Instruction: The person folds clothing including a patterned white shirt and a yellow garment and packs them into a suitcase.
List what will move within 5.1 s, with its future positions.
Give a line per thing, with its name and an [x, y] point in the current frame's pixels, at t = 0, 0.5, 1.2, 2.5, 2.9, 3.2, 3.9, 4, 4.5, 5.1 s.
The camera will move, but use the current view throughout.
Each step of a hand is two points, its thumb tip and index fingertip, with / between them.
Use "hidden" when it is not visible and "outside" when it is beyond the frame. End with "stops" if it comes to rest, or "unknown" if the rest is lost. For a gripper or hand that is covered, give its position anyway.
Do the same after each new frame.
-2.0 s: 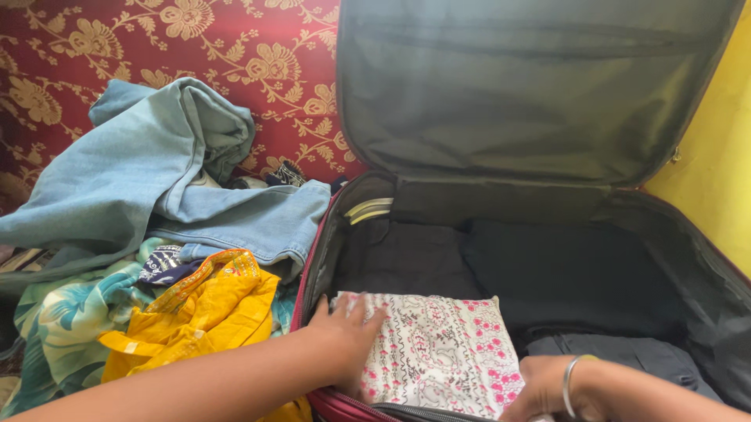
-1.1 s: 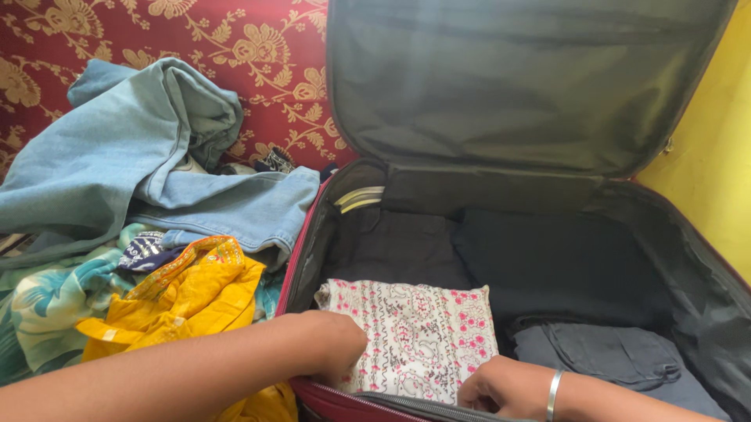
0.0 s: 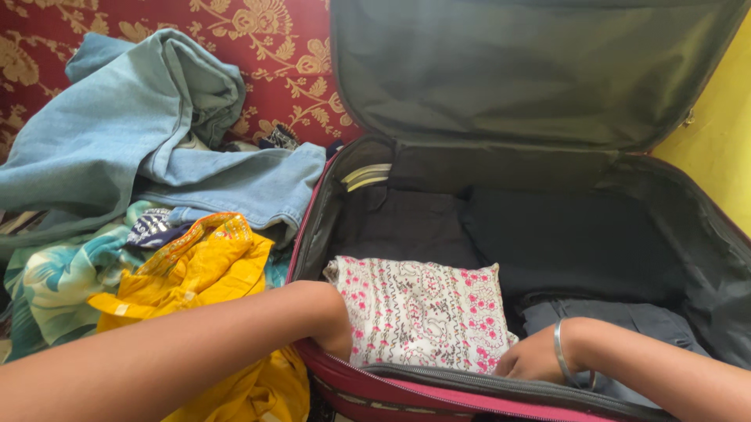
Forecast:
folded white shirt with pink pattern: [420, 316] [419, 322] [413, 320] [415, 333] stops
yellow embroidered tunic: [197, 288] [197, 288] [197, 288] [197, 288] [197, 288] [173, 343] [333, 182] [362, 178] [394, 195] [469, 199]
left hand: [333, 372]/[331, 346] [385, 333]/[403, 253] [358, 290]/[363, 263] [352, 216]/[358, 200] [231, 191]/[233, 183] [219, 210]/[226, 211] [291, 239]/[300, 208] [303, 209]/[321, 199] [393, 65]/[400, 69] [339, 192]/[340, 171]
right hand: [500, 395]/[497, 392] [451, 317]/[440, 256] [443, 300]/[455, 258] [418, 265]/[423, 236] [262, 344]/[226, 274] [252, 307]/[240, 281] outside [578, 8]/[575, 7] [535, 94]/[534, 80] [634, 65]/[633, 55]

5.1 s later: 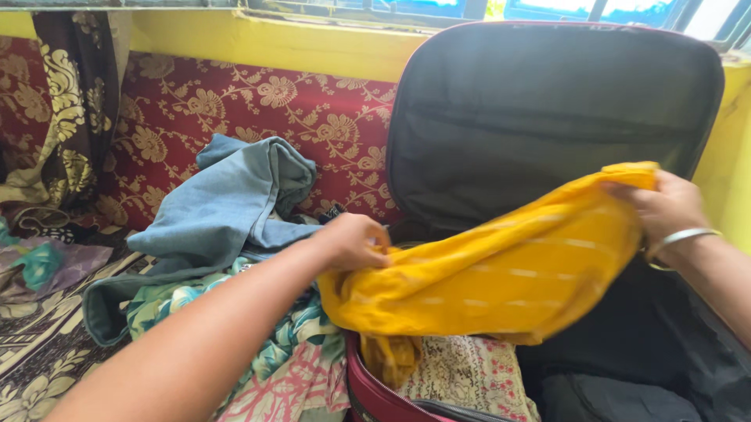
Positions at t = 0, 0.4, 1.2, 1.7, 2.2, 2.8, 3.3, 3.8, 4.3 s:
yellow embroidered tunic: [487, 275] [509, 276] [476, 299] [521, 301] [511, 308] [495, 284] [509, 266] [549, 322] hidden
left hand: [385, 263]/[385, 246] [329, 156]/[330, 152] [469, 227]/[445, 185] [465, 261]/[461, 250] [491, 198]/[497, 192] [377, 107]/[380, 109] [359, 128]/[368, 147] [379, 190]/[379, 183] unknown
right hand: [608, 185]/[608, 178] [698, 223]/[703, 224] [489, 199]/[480, 201] [569, 189]/[556, 206] [524, 230]/[524, 217] [541, 266]/[546, 264] [617, 234]/[603, 214] [737, 258]/[705, 238] unknown

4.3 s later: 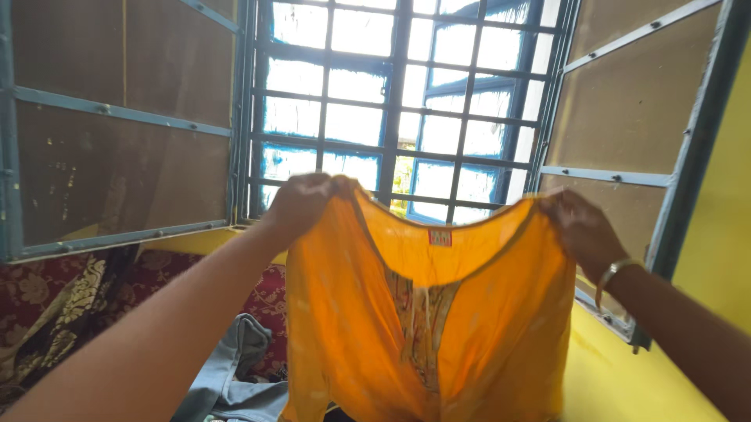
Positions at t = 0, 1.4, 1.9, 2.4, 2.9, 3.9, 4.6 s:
yellow embroidered tunic: [432, 328] [454, 247] [446, 250] [448, 259] [454, 257] [462, 206] [470, 209]
left hand: [337, 180]/[342, 196] outside/[323, 10] outside/[426, 26] outside/[445, 24] outside [429, 77]/[447, 40] [451, 110]/[449, 110]
right hand: [543, 201]/[539, 212] outside/[587, 5] outside/[454, 11] outside/[449, 9] outside [480, 8]/[472, 22] [461, 34]/[471, 45]

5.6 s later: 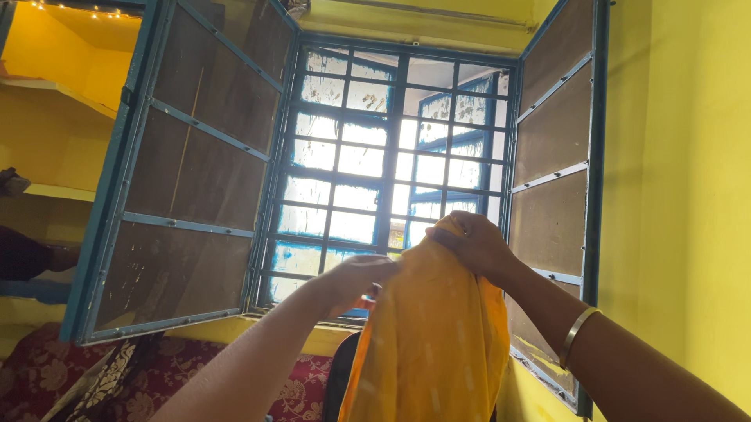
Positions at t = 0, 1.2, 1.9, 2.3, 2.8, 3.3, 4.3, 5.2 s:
yellow embroidered tunic: [428, 334] [461, 355] [420, 356] [376, 361] [389, 387] outside outside outside
left hand: [401, 268]/[405, 281] outside [213, 376]/[224, 379] [134, 348]/[150, 345] [149, 341]/[163, 340] [243, 370]/[237, 365] outside/[388, 400] [401, 418]/[401, 419]
right hand: [430, 232]/[436, 236] [468, 228]/[480, 232] [478, 254]/[481, 262] [441, 272]/[442, 280] [453, 297]/[460, 299] [460, 371]/[460, 361] [413, 366]/[409, 351] [463, 332]/[461, 324]

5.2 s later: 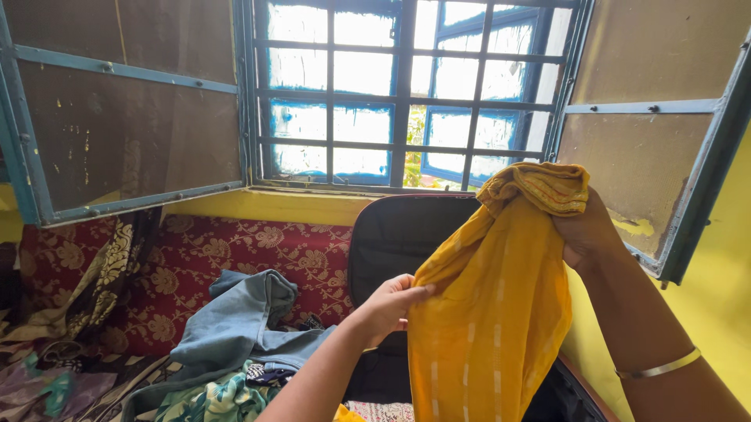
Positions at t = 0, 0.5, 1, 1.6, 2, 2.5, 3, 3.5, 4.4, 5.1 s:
yellow embroidered tunic: [490, 311] [495, 308] [505, 313] [505, 318] [504, 320] [426, 280] [433, 322] [444, 332] [452, 334] [480, 313]
left hand: [436, 292]/[435, 291] [441, 358]/[438, 356] [475, 391]/[478, 387] [469, 369]/[476, 369] [431, 310]/[440, 320] [371, 194]/[388, 198] [435, 245]/[435, 247] [449, 249]/[450, 255] [447, 247]/[453, 257] [443, 316]/[420, 311]
right hand: [529, 186]/[525, 176] [520, 192]/[519, 179] [529, 183]/[522, 178] [550, 175]/[543, 173] [567, 175]/[562, 172] [542, 191]/[524, 201] [470, 256]/[464, 234] [457, 266]/[445, 266] [467, 279]/[442, 272] [481, 227]/[491, 211]

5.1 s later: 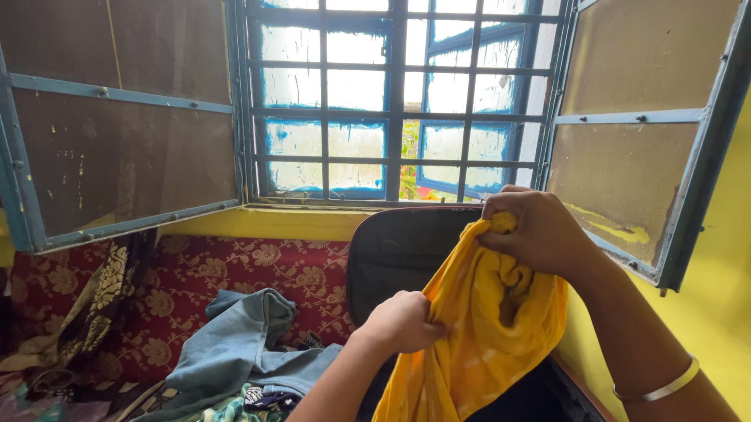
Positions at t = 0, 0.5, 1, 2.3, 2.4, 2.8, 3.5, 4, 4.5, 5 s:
yellow embroidered tunic: [481, 328] [449, 307] [435, 284] [434, 321] [438, 323] [445, 337] [456, 335] [429, 332] [397, 348] [391, 308]
left hand: [444, 332]/[421, 328] [375, 310]/[353, 307] [314, 269]/[289, 246] [285, 322]/[295, 333] [286, 313]/[298, 324] [305, 358]/[292, 358] [310, 390]/[300, 391] [268, 317]/[267, 330] [219, 313]/[229, 308] [227, 291]/[224, 295]
right hand: [478, 242]/[487, 226] [514, 209]/[529, 202] [553, 191]/[575, 184] [602, 203]/[621, 205] [611, 205]/[631, 206] [620, 215]/[637, 219] [600, 199]/[619, 200] [610, 231]/[625, 233] [548, 273]/[566, 274] [539, 302]/[540, 301]

